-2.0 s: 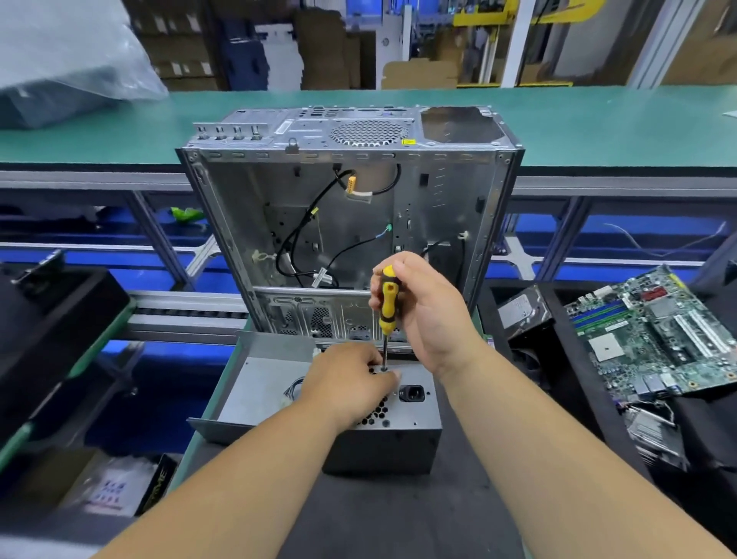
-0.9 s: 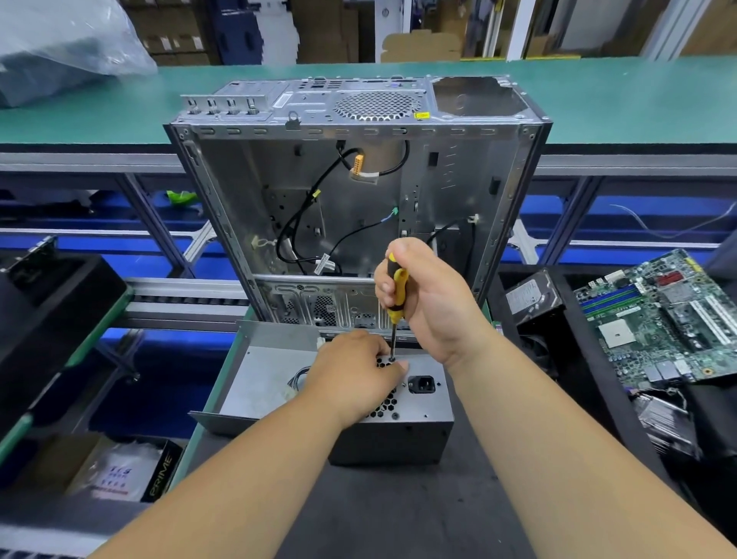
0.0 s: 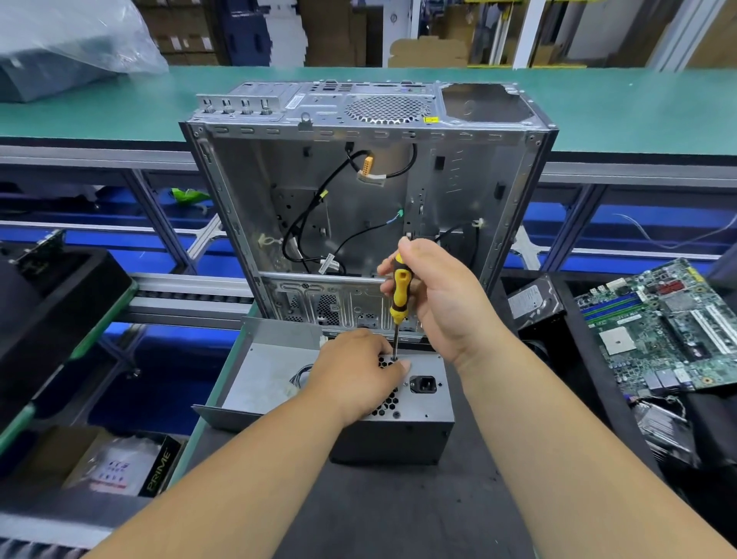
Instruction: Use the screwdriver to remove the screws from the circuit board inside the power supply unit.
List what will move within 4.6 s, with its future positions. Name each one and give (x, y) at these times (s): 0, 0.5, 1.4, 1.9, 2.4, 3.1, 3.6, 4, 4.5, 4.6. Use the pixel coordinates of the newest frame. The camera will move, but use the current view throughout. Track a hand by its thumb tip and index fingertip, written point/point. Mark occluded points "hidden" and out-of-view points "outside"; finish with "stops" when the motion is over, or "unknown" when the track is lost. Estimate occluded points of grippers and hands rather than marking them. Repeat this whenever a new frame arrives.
right hand: (401, 244)/(390, 265) (393, 255)/(387, 266) (415, 239)/(372, 267) (400, 253)/(378, 270) (393, 256)/(389, 262) (388, 266)/(393, 262) (410, 250)/(382, 252) (395, 261)/(381, 264) (391, 264)/(386, 261) (386, 271)/(390, 266)

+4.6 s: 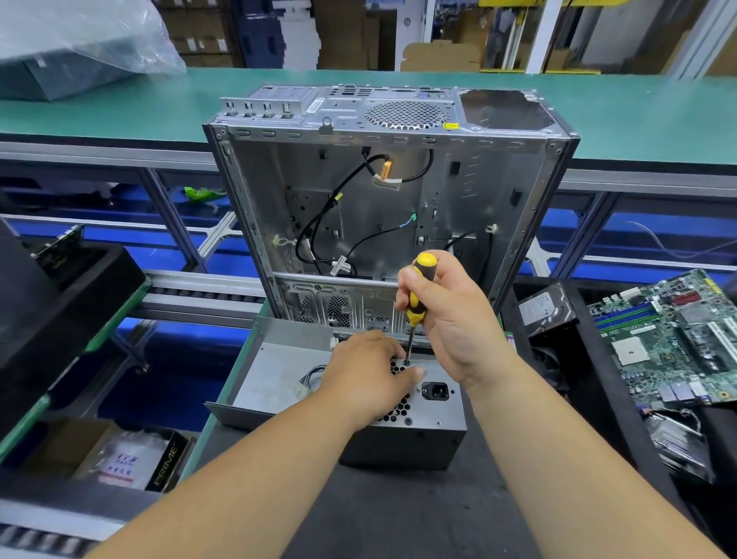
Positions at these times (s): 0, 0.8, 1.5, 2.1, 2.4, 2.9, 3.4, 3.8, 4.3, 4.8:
right hand: (402, 275)/(405, 270) (420, 268)/(404, 265) (427, 262)/(402, 264) (422, 261)/(399, 269) (425, 257)/(400, 264) (428, 266)/(396, 266) (410, 274)/(404, 269) (438, 270)/(402, 265) (417, 272)/(401, 275) (433, 264)/(396, 262)

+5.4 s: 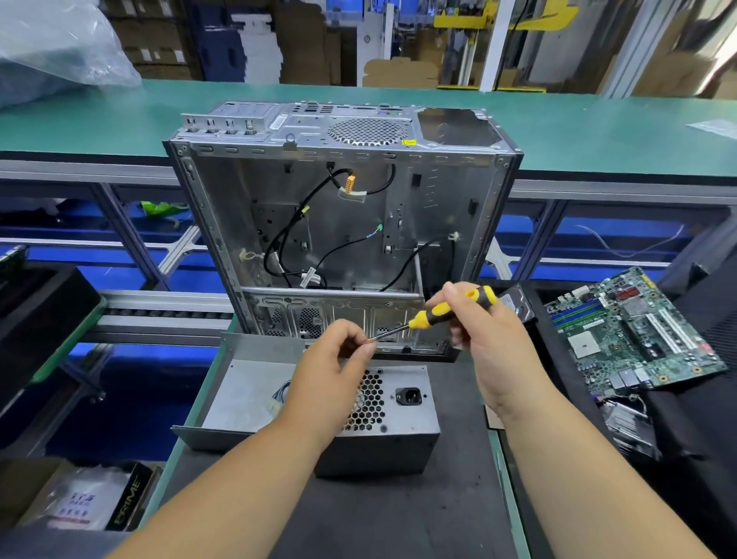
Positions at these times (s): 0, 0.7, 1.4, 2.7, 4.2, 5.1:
yellow and black screwdriver: (435, 312) (549, 373) (607, 420) (416, 362) (420, 407) (429, 390)
left hand: (370, 344)/(368, 349) (522, 401)/(527, 404) (568, 501)/(575, 470) (372, 447)/(374, 407) (382, 443)/(376, 412) (392, 431)/(377, 411)
right hand: (444, 288)/(431, 306) (582, 373)/(566, 378) (611, 440)/(606, 436) (419, 357)/(417, 349) (415, 385)/(414, 390) (429, 367)/(427, 382)

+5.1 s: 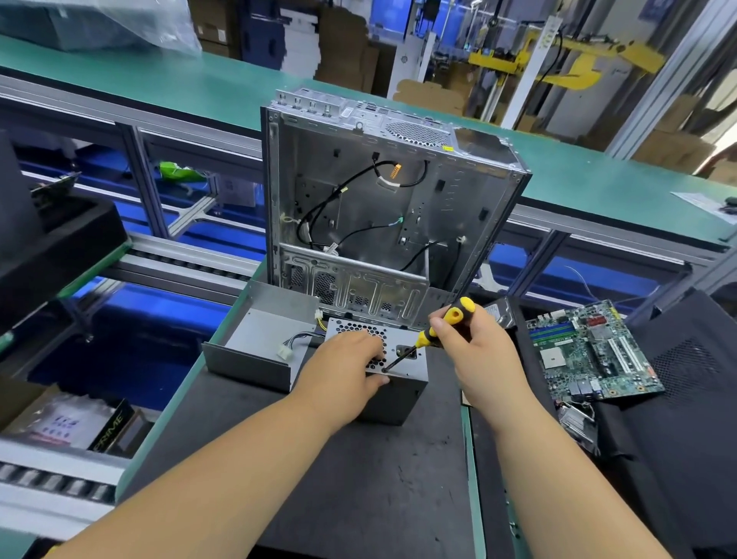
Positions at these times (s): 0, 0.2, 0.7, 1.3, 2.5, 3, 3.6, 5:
yellow and black screwdriver: (432, 333) (419, 326) (409, 318) (408, 315) (402, 311) stops
right hand: (435, 317)/(432, 325) (415, 320)/(414, 313) (403, 282)/(403, 293) (423, 279)/(401, 283) (409, 268)/(400, 286) (398, 273)/(396, 290) (412, 260)/(392, 291) (407, 263)/(388, 281)

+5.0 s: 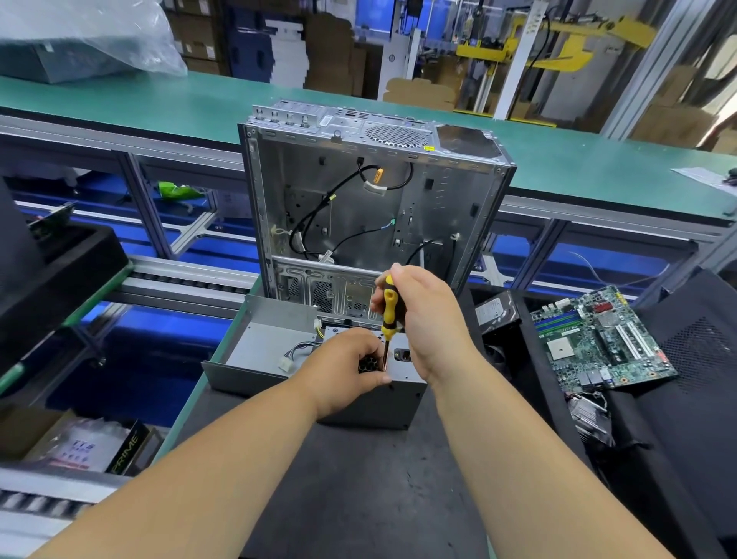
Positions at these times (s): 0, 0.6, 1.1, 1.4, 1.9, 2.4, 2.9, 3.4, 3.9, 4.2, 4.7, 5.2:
right hand: (395, 268)/(377, 288) (404, 272)/(387, 288) (394, 276)/(394, 292) (403, 269)/(380, 290) (395, 279)/(395, 291) (396, 279)/(383, 290) (403, 267)/(378, 288) (400, 280)/(392, 294) (401, 273)/(394, 293) (404, 271)/(391, 290) (386, 278)/(385, 296) (421, 263)/(390, 296)

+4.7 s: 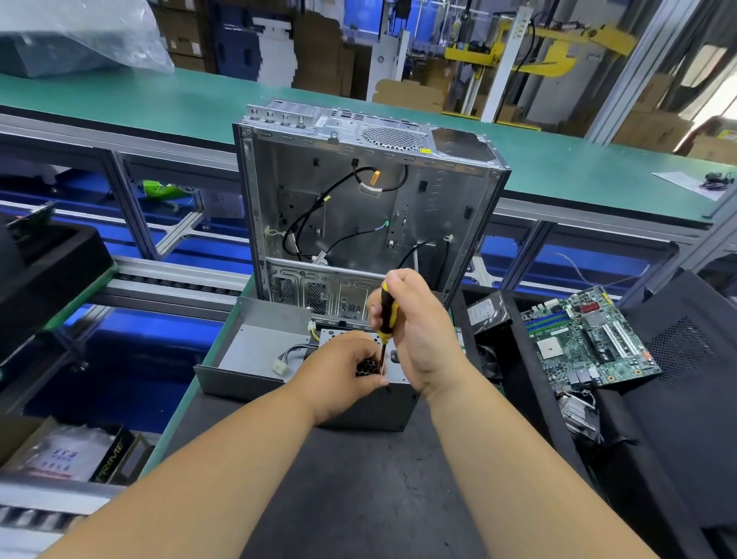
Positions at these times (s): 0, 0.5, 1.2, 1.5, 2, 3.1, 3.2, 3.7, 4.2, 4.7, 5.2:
yellow and black screwdriver: (386, 323) (399, 324) (393, 323) (394, 322) (397, 323) (421, 327) (429, 328) (514, 327) (602, 377) (589, 391) (496, 337)
small metal screw: hidden hidden hidden hidden (380, 377) (385, 371) (387, 370) (445, 337) hidden hidden hidden
left hand: (386, 378)/(376, 376) (387, 378)/(377, 372) (388, 377)/(373, 373) (388, 377)/(373, 373) (390, 384)/(379, 374) (389, 378)/(384, 374) (391, 376)/(386, 373) (442, 341)/(453, 350) (549, 437)/(543, 433) (548, 449)/(548, 437) (441, 373)/(450, 364)
right hand: (385, 280)/(385, 298) (419, 266)/(390, 299) (411, 265)/(372, 298) (398, 279)/(395, 297) (415, 267)/(386, 293) (424, 312)/(426, 303) (437, 313)/(437, 296) (545, 314)/(541, 327) (636, 378)/(630, 381) (617, 388)/(616, 392) (520, 331)/(516, 336)

